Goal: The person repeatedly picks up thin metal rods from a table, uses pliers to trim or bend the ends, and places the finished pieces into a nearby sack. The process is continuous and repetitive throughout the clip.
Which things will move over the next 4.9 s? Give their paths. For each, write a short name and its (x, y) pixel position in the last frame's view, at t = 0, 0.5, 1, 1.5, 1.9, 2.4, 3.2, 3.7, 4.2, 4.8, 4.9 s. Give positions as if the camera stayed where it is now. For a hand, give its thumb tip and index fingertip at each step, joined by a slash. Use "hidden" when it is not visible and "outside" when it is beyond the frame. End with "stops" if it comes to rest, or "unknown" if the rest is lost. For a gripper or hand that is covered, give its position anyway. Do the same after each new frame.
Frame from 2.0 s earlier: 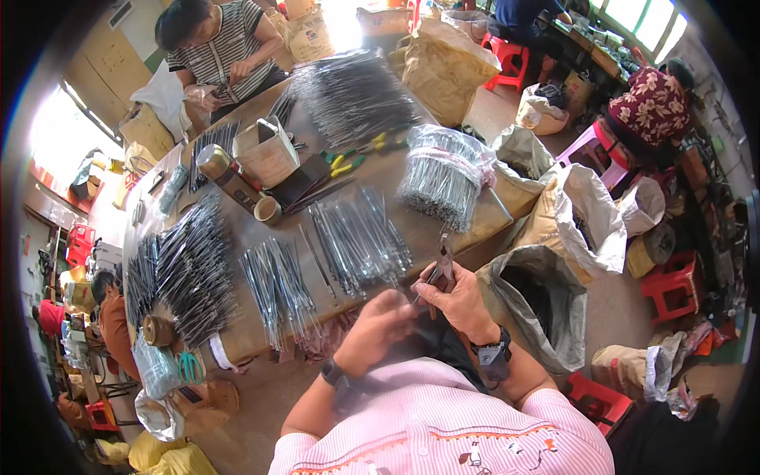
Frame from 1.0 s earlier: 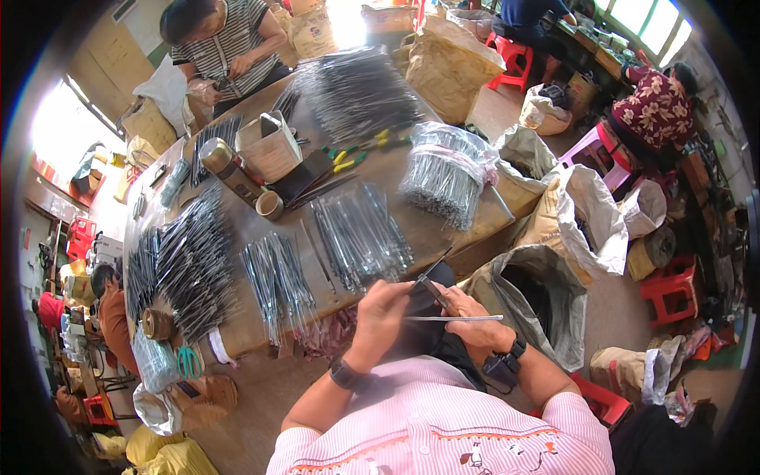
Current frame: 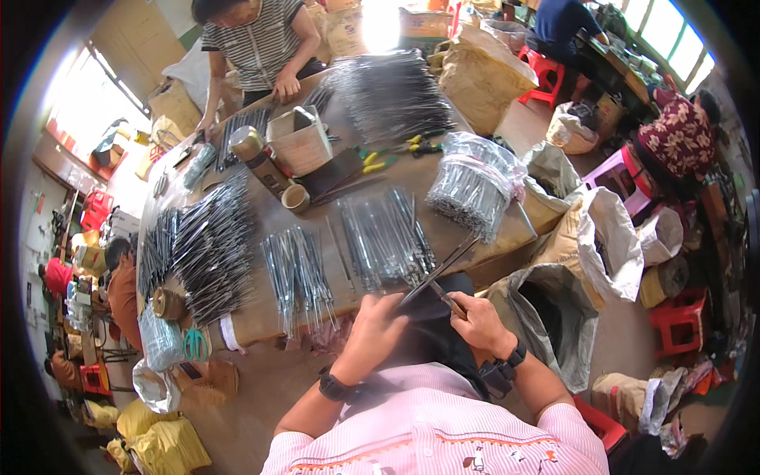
orange-handled pliers: (444, 297) (416, 290) (429, 282) (438, 278) (438, 277) (449, 281) (495, 259) (500, 265) (497, 257) (474, 272) (472, 273)
flat metal strip: (437, 272) (390, 282) hidden hidden hidden hidden hidden hidden hidden hidden hidden
thin metal wire: (443, 264) (390, 278) hidden hidden hidden hidden hidden hidden hidden hidden hidden
flat metal strip: (341, 253) (341, 253) (341, 253) (341, 253) (341, 253) (341, 253) (341, 270) (334, 275) (356, 281) (391, 290) (394, 293)
thin metal wire: hidden hidden hidden hidden hidden hidden hidden (487, 256) (482, 250) (445, 292) (441, 293)
left hand: (404, 319)/(400, 295) (372, 310)/(367, 291) (311, 293)/(314, 292) (323, 269)/(320, 252) (317, 281)/(315, 257) (352, 279)/(337, 272) (335, 299)/(333, 292) (332, 304)/(330, 296) (356, 313)/(354, 306) (406, 324)/(401, 316) (410, 322)/(405, 314)
right hand: (454, 317)/(446, 298) (430, 310)/(421, 291) (437, 309)/(424, 293) (443, 309)/(429, 290) (444, 310)/(431, 293) (450, 311)/(438, 292) (479, 262)/(479, 263) (488, 260)/(482, 265) (477, 261)/(476, 264) (447, 291)/(452, 283) (442, 293)/(447, 285)

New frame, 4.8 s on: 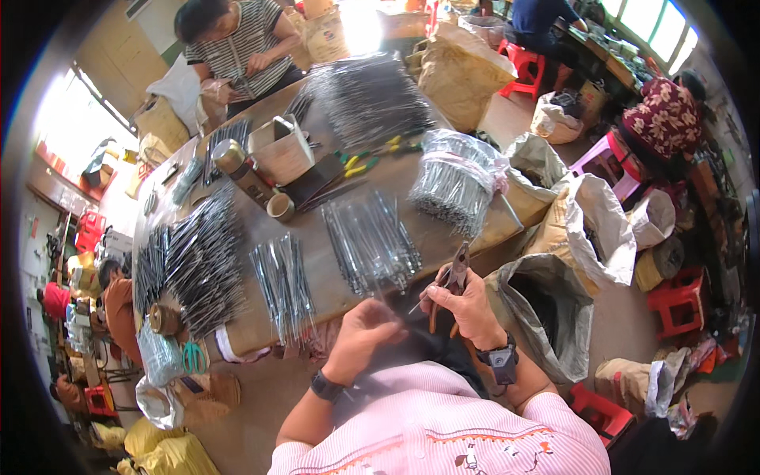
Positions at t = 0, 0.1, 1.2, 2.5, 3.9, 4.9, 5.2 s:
orange-handled pliers: (458, 267) (456, 268) (460, 264) (443, 300) (417, 285) (465, 272) (494, 253)
flat metal strip: (376, 291) (379, 293) (411, 284) (458, 325) hidden hidden hidden
thin metal wire: (430, 289) (426, 290) (433, 287) (438, 272) hidden hidden hidden
left hand: (394, 323)/(389, 316) (398, 321)/(392, 314) (423, 323)/(425, 310) (411, 304)/(418, 290) (274, 299)/(273, 303) (333, 271)/(323, 270) (332, 270)/(323, 267)
right hand: (432, 288)/(437, 280) (427, 290)/(432, 282) (434, 284)/(433, 276) (460, 321)/(448, 296) (425, 311)/(414, 300) (463, 301)/(456, 295) (496, 266)/(483, 263)

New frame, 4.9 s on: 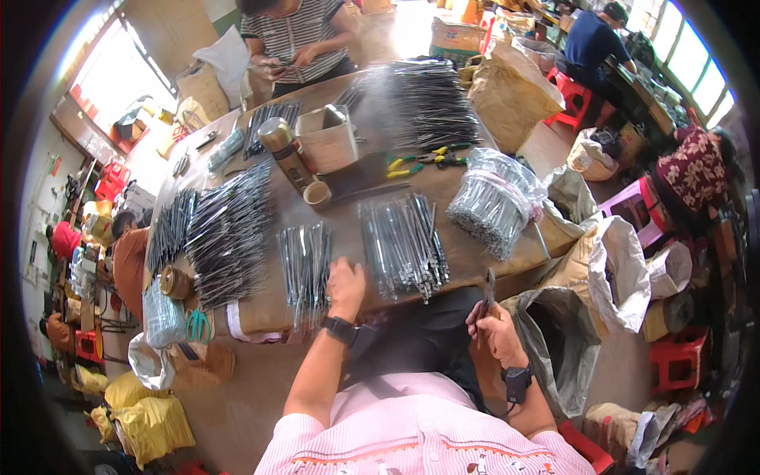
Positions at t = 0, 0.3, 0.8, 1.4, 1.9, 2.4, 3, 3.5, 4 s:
orange-handled pliers: (489, 292) (519, 279) (529, 254) (530, 270) (510, 264) (478, 272) (488, 273) (470, 283) (467, 284)
flat metal strip: hidden (358, 240) (356, 247) (346, 263) (381, 287) (401, 292) (409, 298) (425, 301) (448, 303)
thin metal wire: hidden hidden hidden (518, 257) (517, 244) (444, 291) (442, 299) (452, 284) (450, 289)
left hand: (358, 268)/(348, 265) (358, 266)/(350, 262) (350, 274)/(350, 269) (343, 302)/(343, 293) (385, 313)/(387, 305) (417, 321)/(414, 312) (421, 331)/(423, 313) (429, 325)/(435, 311) (430, 311)/(430, 307)
right hand: (482, 320)/(476, 313) (518, 292)/(507, 286) (511, 260)/(515, 257) (522, 259)/(517, 258) (513, 252)/(510, 254) (448, 285)/(456, 280) (460, 279)/(463, 269) (448, 287)/(452, 281) (443, 294)/(448, 287)

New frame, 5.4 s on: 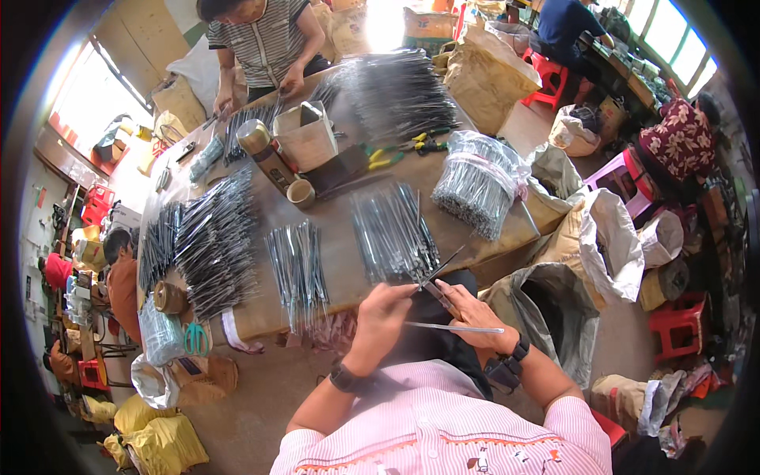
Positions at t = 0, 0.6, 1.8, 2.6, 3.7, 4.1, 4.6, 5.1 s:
orange-handled pliers: (441, 297) (442, 299) (444, 276) (506, 263) (510, 263) (477, 249) (485, 260) (476, 273)
flat metal strip: (454, 328) (409, 267) hidden hidden hidden hidden hidden hidden
flat metal strip: hidden hidden hidden (355, 248) (348, 248) (362, 261) (360, 254) (369, 261)
thin metal wire: hidden hidden hidden hidden hidden (468, 245) (472, 258) (459, 261)
left hand: (407, 302)/(414, 286) (412, 301)/(411, 286) (311, 280)/(300, 273) (357, 267)/(361, 267) (351, 267)/(359, 266) (365, 284)/(372, 277) (367, 290)/(374, 283) (381, 302)/(382, 295)
right hand: (455, 321)/(440, 280) (454, 315)/(452, 305) (450, 311)/(437, 302) (504, 286)/(493, 281) (508, 278)/(497, 263) (470, 235)/(466, 239) (469, 257)/(462, 262) (455, 277)/(453, 277)

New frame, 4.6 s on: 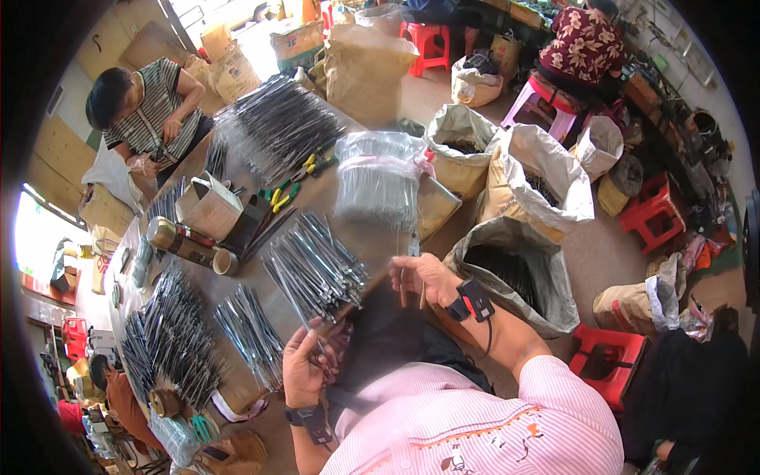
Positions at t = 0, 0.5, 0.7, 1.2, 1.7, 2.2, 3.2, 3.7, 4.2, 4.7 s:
orange-handled pliers: (413, 252) (406, 270) (399, 275) (396, 274) (398, 273) (407, 262) (403, 282) (407, 303) (399, 317) (391, 314)
flat metal strip: (291, 299) (299, 303) (322, 300) (336, 314) (326, 319) (326, 322) (361, 314) (420, 333) (420, 327) (369, 295)
thin metal wire: (399, 255) (385, 265) (383, 288) (373, 308) (378, 293) (372, 295) (383, 298) (390, 290) (385, 291) (364, 291)
left hand: (311, 330)/(316, 320) (327, 336)/(326, 328) (342, 340)/(341, 328) (362, 338)/(353, 332) (357, 336)/(349, 330) (356, 341)/(349, 334) (374, 330)/(369, 327) (372, 328)/(372, 322) (369, 328)/(369, 319) (355, 342)/(343, 323)
right hand: (396, 256)/(392, 263) (387, 283)/(387, 283) (382, 300)/(383, 294) (372, 304)/(376, 300) (370, 303)/(373, 300) (376, 291)/(376, 277) (388, 302)/(385, 306) (427, 345)/(403, 327) (421, 328)/(407, 317) (405, 327)/(394, 313)

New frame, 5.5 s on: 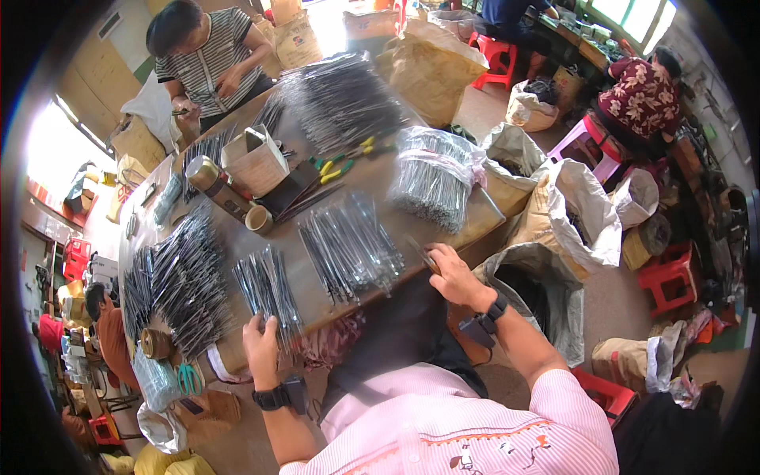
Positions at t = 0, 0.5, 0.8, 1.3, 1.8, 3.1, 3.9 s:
orange-handled pliers: (426, 259) (425, 242) (423, 240) (430, 248) (445, 247) (486, 236) (448, 251)
flat metal strip: hidden hidden hidden hidden hidden (301, 277) (350, 291)
thin metal wire: hidden hidden hidden hidden hidden (468, 229) (422, 271)
left hand: (271, 319)/(258, 311) (303, 317)/(296, 307) (321, 316)/(315, 308) (324, 320)/(318, 312) (337, 320)/(334, 314) (303, 302)/(307, 292) (371, 323)/(370, 312)
right hand: (435, 276)/(428, 256) (433, 259)/(424, 240) (429, 257)/(429, 247) (435, 264)/(434, 244) (453, 262)/(445, 245) (473, 242)/(471, 249) (424, 272)/(426, 265)

